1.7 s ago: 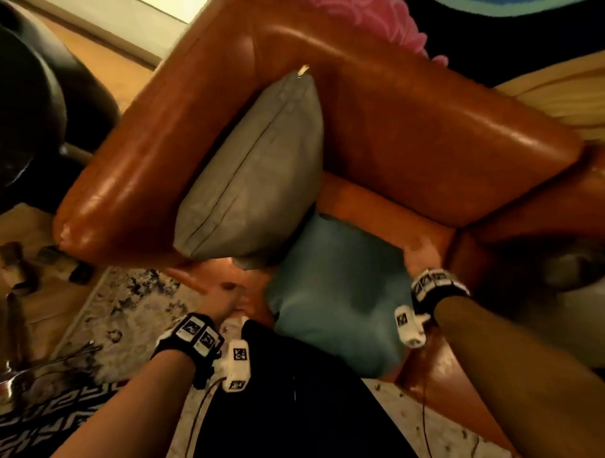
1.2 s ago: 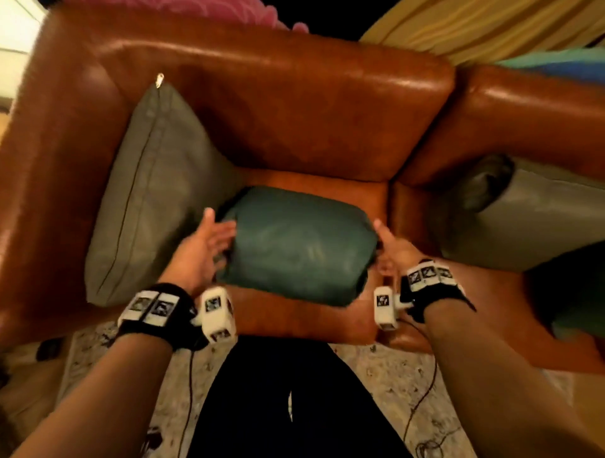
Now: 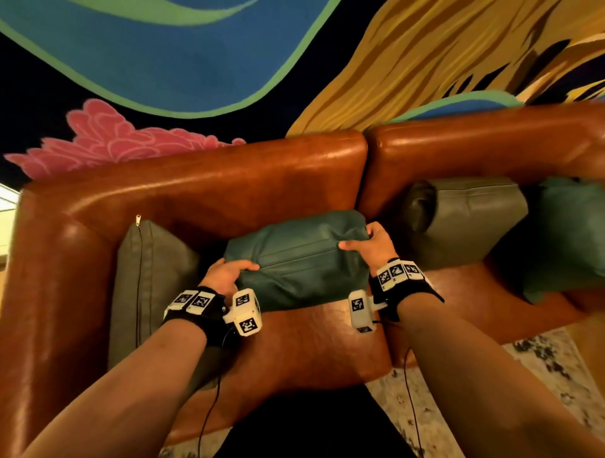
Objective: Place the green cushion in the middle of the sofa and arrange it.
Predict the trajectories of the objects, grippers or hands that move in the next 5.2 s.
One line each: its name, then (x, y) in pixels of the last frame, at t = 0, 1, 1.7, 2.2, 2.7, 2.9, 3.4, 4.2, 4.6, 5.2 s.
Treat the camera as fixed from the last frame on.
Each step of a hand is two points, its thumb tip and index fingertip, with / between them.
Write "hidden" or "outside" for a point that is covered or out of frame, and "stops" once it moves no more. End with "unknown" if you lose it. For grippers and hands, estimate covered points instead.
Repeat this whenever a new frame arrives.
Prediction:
green leather cushion: (298, 260) (343, 273) (342, 274) (324, 285) (346, 267) (347, 272) (393, 240) (333, 256) (329, 250) (321, 258)
left hand: (258, 270)/(248, 265) (290, 294)/(278, 300) (282, 293)/(278, 290) (264, 300)/(253, 312) (271, 269)/(277, 278) (252, 263)/(260, 271) (309, 258)/(311, 294) (265, 270)/(266, 287) (265, 240)/(266, 258) (369, 220)/(358, 243)
right hand: (339, 248)/(361, 236) (403, 240)/(409, 233) (332, 284)/(323, 257) (366, 265)/(371, 242) (406, 231)/(408, 240) (429, 225)/(429, 237) (313, 257)/(319, 256) (333, 239)/(330, 220) (380, 206)/(382, 218) (376, 275)/(377, 225)

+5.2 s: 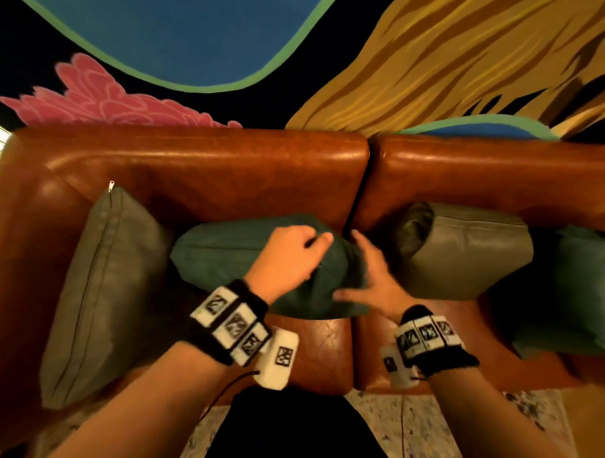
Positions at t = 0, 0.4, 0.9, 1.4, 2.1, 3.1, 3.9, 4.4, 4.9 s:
green leather cushion: (269, 264) (314, 275) (312, 282) (323, 294) (313, 291) (303, 273) (300, 266) (321, 274) (304, 263)
left hand: (330, 234)/(310, 257) (248, 253)/(240, 248) (224, 228)/(223, 246) (250, 268)/(259, 267) (241, 252)/(237, 268) (236, 259)/(216, 259) (211, 231)/(204, 254) (238, 266)/(238, 272) (225, 245)/(222, 252)
right hand: (334, 295)/(351, 240) (387, 282)/(395, 280) (417, 267)/(413, 289) (241, 254)/(242, 235) (245, 280)/(252, 252) (377, 262)/(379, 260) (407, 249)/(402, 269) (228, 257)/(224, 240) (350, 234)/(359, 231)

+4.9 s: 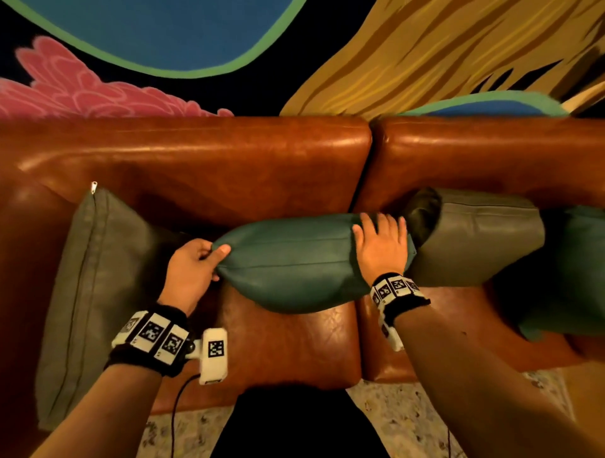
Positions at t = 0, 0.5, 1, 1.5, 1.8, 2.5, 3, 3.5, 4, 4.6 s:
green leather cushion: (310, 261) (303, 279) (315, 289) (313, 290) (307, 286) (276, 269) (258, 250) (247, 240) stops
left hand: (224, 247)/(221, 254) (207, 316)/(196, 320) (293, 333)/(276, 303) (279, 271)/(280, 262) (283, 254)/(288, 249) (185, 287)/(184, 283) (164, 234)/(159, 235) (149, 232)/(155, 230) (154, 229)/(151, 231) (154, 242)/(160, 241)
right hand: (356, 228)/(365, 223) (352, 188)/(358, 217) (304, 313)/(304, 316) (343, 304)/(349, 292) (320, 308)/(321, 293) (357, 234)/(364, 232) (347, 233)/(357, 238) (343, 231)/(348, 234) (337, 229)/(336, 230) (302, 256)/(308, 226)

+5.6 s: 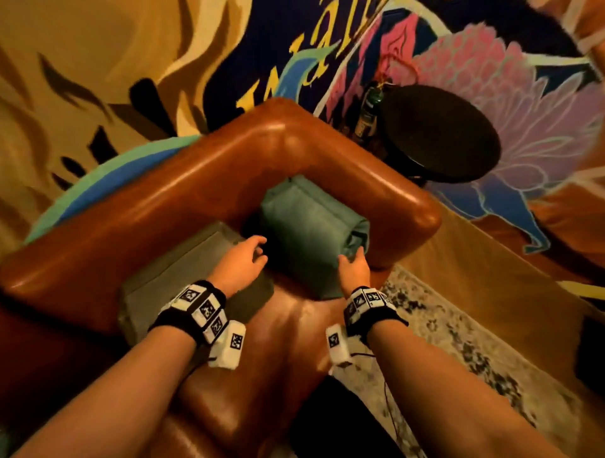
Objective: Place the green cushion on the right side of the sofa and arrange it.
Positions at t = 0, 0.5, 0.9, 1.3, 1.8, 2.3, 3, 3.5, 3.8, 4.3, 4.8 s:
green leather cushion: (24, 449) (144, 352) hidden hidden hidden hidden hidden hidden hidden hidden hidden
green leather cushion: (312, 234) (340, 202) (372, 231) (392, 241) (383, 239) (381, 232) (371, 238) (371, 240) (368, 240) (395, 218) (415, 205)
left hand: (265, 257)/(265, 240) (295, 221)/(281, 204) (362, 223)/(332, 230) (348, 246)/(343, 251) (334, 241)/(324, 246) (312, 229)/(299, 233) (303, 235)/(298, 233) (298, 238)/(281, 247) (292, 236)/(290, 237) (315, 197)/(308, 209) (284, 207)/(281, 210)
right hand: (336, 256)/(354, 249) (338, 227)/(346, 241) (372, 265)/(381, 265) (399, 255)/(410, 258) (400, 268)/(407, 269) (410, 246)/(416, 255) (423, 273)/(432, 276) (329, 264)/(330, 247) (404, 266)/(426, 265) (421, 243)/(414, 253) (429, 223)/(425, 236)

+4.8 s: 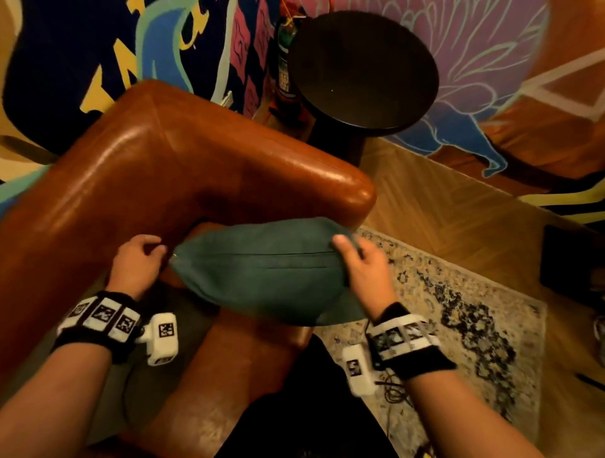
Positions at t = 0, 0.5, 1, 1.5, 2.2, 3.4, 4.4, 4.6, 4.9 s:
green leather cushion: (274, 269) (311, 277) (297, 274) (318, 280) (289, 277) (270, 257) (278, 266) (300, 268) (312, 270)
left hand: (170, 245)/(170, 248) (229, 270)/(228, 274) (232, 238)/(230, 256) (258, 252)/(253, 253) (232, 245)/(230, 248) (202, 229)/(188, 226) (304, 264)/(305, 263) (228, 258)/(232, 261) (252, 260)/(255, 255)
right hand: (337, 238)/(336, 254) (266, 291)/(265, 270) (371, 242)/(362, 257) (258, 241)/(258, 222) (370, 258)/(368, 267) (345, 277)/(345, 279) (340, 262)/(343, 256) (361, 265)/(368, 262) (370, 272)/(370, 268)

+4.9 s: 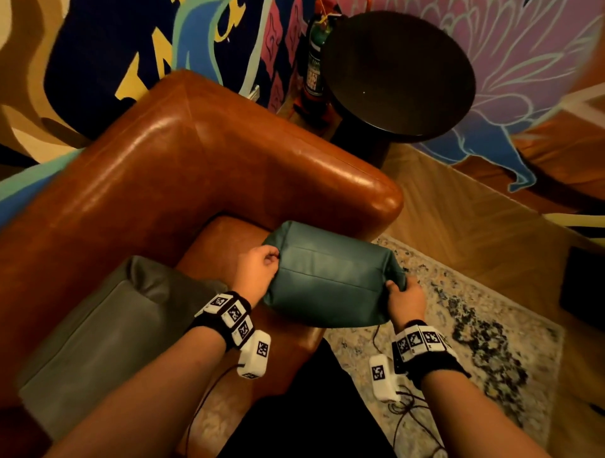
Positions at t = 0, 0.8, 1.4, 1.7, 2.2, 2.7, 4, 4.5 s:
green leather cushion: (333, 276) (316, 279) (311, 276) (309, 277) (296, 277) (308, 279) (257, 256) (248, 247)
left hand: (274, 261)/(277, 256) (243, 257)/(232, 264) (213, 254)/(211, 249) (231, 256)/(230, 252) (231, 254)/(223, 262) (235, 265)/(217, 283) (199, 240)/(187, 238) (200, 268)/(215, 273)
right hand: (392, 283)/(393, 280) (388, 278)/(393, 280) (387, 270)/(389, 275) (384, 270)/(385, 271) (350, 262)/(362, 241) (296, 271)/(300, 248) (262, 202)/(260, 205) (276, 216)/(267, 213)

